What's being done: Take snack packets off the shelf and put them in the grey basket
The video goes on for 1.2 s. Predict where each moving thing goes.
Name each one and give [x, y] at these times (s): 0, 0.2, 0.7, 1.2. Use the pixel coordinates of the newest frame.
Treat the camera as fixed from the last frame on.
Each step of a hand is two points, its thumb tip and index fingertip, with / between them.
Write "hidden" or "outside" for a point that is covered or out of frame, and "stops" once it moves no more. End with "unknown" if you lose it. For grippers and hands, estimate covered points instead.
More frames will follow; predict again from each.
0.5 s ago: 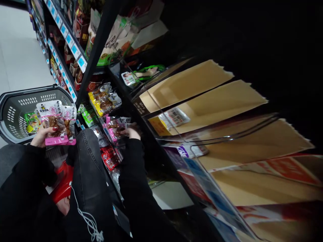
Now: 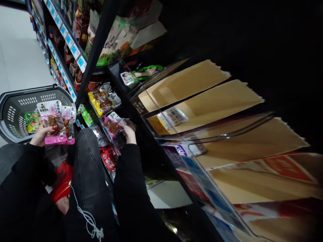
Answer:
pink snack packet: hidden [113, 125] [110, 121] [101, 118]
left hand: [56, 129]/[57, 119] [56, 128]/[57, 120] [57, 130]/[56, 119] [50, 134]/[50, 122]

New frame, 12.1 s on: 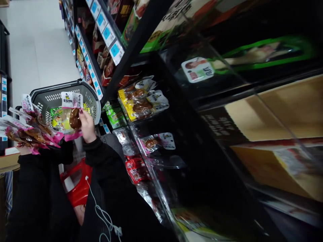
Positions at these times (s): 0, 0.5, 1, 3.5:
pink snack packet: [73, 116] [71, 110] [70, 112] hidden
right hand: [79, 108]/[75, 117] [75, 112]/[80, 112] [58, 124]/[58, 120] [97, 109]/[95, 113]

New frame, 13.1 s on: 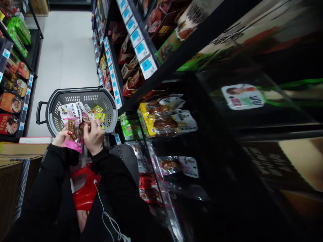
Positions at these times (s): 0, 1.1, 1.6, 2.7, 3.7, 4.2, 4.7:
bunch of pink snack packets: [72, 128] [65, 125] [65, 125] [73, 125] [65, 125] stops
pink snack packet: [84, 124] [129, 119] [104, 116] hidden hidden hidden hidden
pink snack packet: hidden hidden hidden hidden [112, 106] [139, 111] [103, 112]
left hand: [73, 133]/[76, 123] [66, 131]/[72, 117] [66, 129]/[71, 116] [75, 125]/[74, 121] [65, 121]/[68, 117] stops
right hand: [87, 123]/[86, 125] [115, 117]/[114, 125] [114, 114]/[110, 119] [82, 124]/[81, 127] [117, 112]/[117, 114] [120, 112]/[123, 123] [114, 113]/[111, 120]

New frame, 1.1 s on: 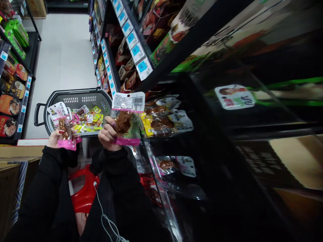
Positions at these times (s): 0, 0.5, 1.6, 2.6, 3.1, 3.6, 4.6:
bunch of pink snack packets: [63, 126] [63, 126] [71, 126] [63, 126] [64, 127] [65, 127] [71, 128]
pink snack packet: [126, 120] [101, 117] hidden hidden hidden hidden hidden
pink snack packet: hidden hidden hidden [109, 107] [135, 112] [101, 113] hidden
left hand: [64, 133]/[70, 118] [64, 131]/[68, 118] [72, 127]/[72, 122] [62, 123]/[65, 118] [64, 123]/[68, 120] [64, 124]/[68, 119] [73, 124]/[73, 122]
right hand: [112, 118]/[112, 126] [111, 115]/[107, 120] [80, 126]/[79, 128] [114, 113]/[114, 115] [116, 113]/[120, 124] [111, 114]/[109, 121] [76, 127]/[76, 128]

